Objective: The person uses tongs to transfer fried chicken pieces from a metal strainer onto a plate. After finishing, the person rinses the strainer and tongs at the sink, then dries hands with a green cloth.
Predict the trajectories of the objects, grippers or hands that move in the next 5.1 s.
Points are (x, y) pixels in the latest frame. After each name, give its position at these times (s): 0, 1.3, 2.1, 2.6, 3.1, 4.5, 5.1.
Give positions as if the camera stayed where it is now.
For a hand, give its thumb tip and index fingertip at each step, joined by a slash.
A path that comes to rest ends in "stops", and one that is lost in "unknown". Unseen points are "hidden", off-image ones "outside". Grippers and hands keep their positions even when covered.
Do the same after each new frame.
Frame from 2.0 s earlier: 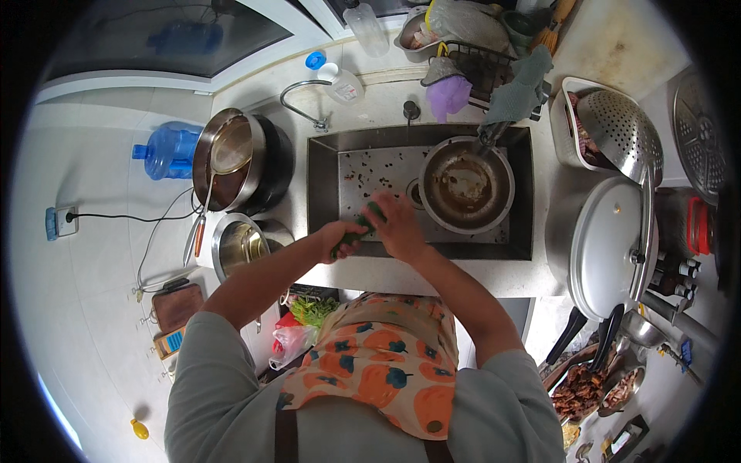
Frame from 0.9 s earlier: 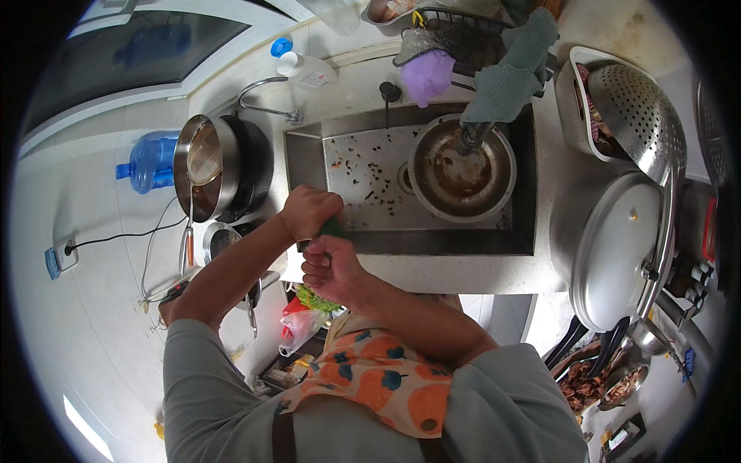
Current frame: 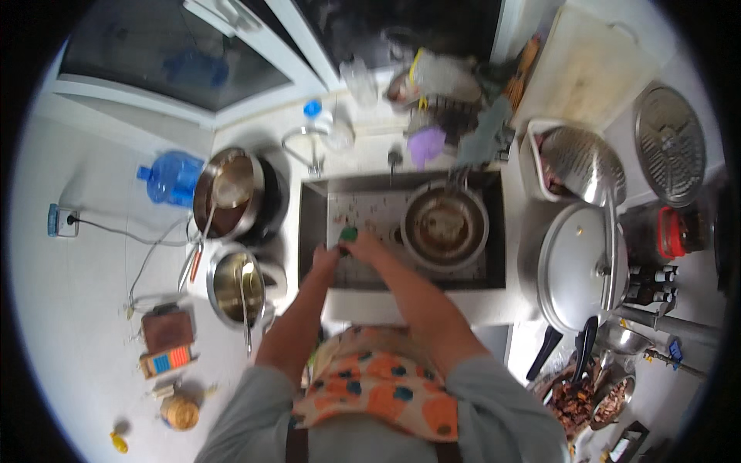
green cloth: (347, 236) (439, 400) (447, 439) (433, 446) (465, 398) (433, 404) (419, 419)
left hand: (335, 247)/(327, 232) (444, 420)/(449, 429) outside outside (422, 423)/(439, 431) outside/(423, 462) (359, 432)/(367, 425)
right hand: (338, 241)/(353, 239) outside outside outside outside/(444, 449) (427, 460)/(438, 456) (415, 459)/(423, 454)

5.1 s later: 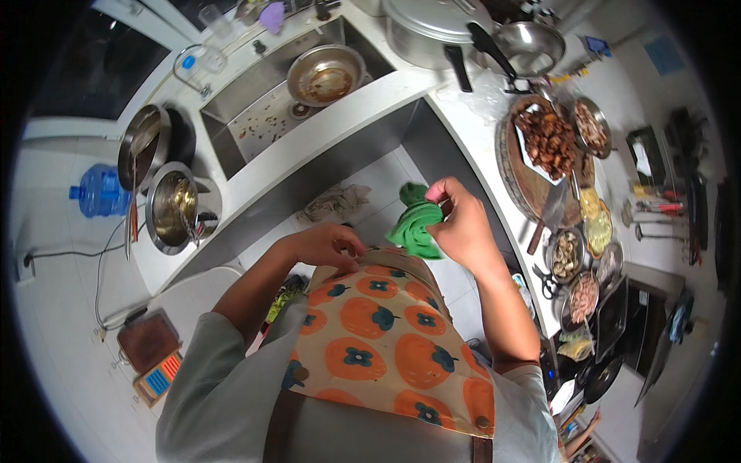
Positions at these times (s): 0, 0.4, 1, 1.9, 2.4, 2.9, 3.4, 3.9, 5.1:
green cloth: (416, 223) (373, 246) (384, 210) (342, 213) (305, 255) stops
perforated steel skimmer ladle: (188, 208) (188, 208) (188, 208) (188, 208) (179, 210) (185, 196) (182, 195) (192, 203) (242, 99)
left hand: (357, 265)/(362, 256) (342, 249)/(339, 243) (305, 232)/(302, 230) (275, 230)/(275, 221) (179, 260)/(173, 261) (176, 257)/(172, 249) (127, 244)/(119, 240) (171, 247)/(170, 242) (167, 205)/(163, 199)
right hand: (431, 221)/(431, 202) (361, 278)/(338, 267) (317, 244)/(301, 217) (292, 219)/(282, 207) (216, 238)/(226, 237) (224, 205)/(232, 188) (223, 200)/(221, 180) (210, 214)/(214, 211) (256, 179)/(269, 197)

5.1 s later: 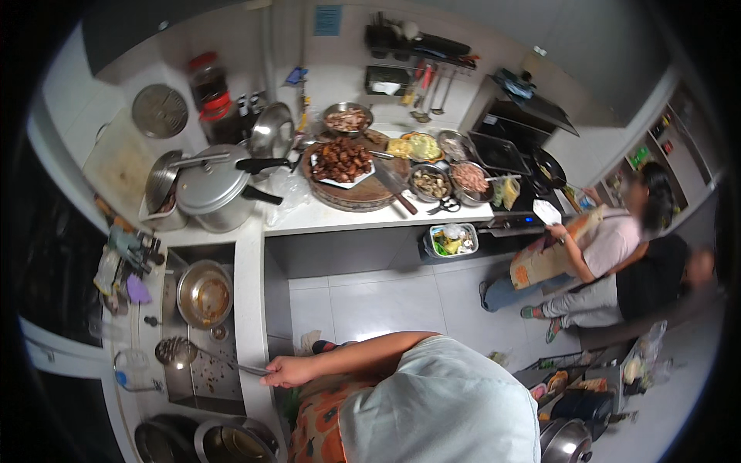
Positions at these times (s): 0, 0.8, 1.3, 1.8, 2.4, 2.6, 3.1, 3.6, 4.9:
perforated steel skimmer ladle: (191, 354) (245, 302) (197, 331) (194, 288) (206, 297) stops
left hand: outside (254, 346)/(249, 336) (254, 446)/(246, 446) outside outside outside outside outside outside
right hand: (260, 382)/(279, 382) (283, 344)/(296, 346) (263, 344)/(279, 349) (232, 291)/(246, 300) (223, 285)/(231, 283) (236, 264)/(233, 257) (256, 346)/(247, 345) outside (235, 449)/(237, 446)

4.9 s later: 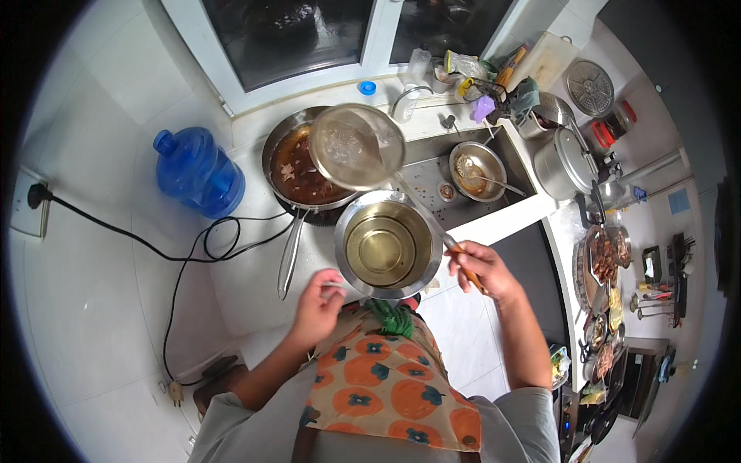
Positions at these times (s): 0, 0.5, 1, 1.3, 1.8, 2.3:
steel basin of clear oil: (388, 245) (393, 246) (442, 197) (434, 189) stops
mesh strainer with wooden handle: (357, 147) (414, 217) (476, 175) (456, 172) (435, 193) (436, 188)
left hand: (341, 293)/(337, 274) (359, 278)/(352, 268) (424, 226)/(416, 218) (422, 212)/(413, 206) (419, 214)/(408, 212) (342, 239)/(341, 263)
right hand: (457, 254)/(447, 253) (498, 285)/(496, 285) (545, 258)/(543, 262) (526, 237)/(525, 235) (494, 234)/(494, 235) (484, 236)/(488, 242)

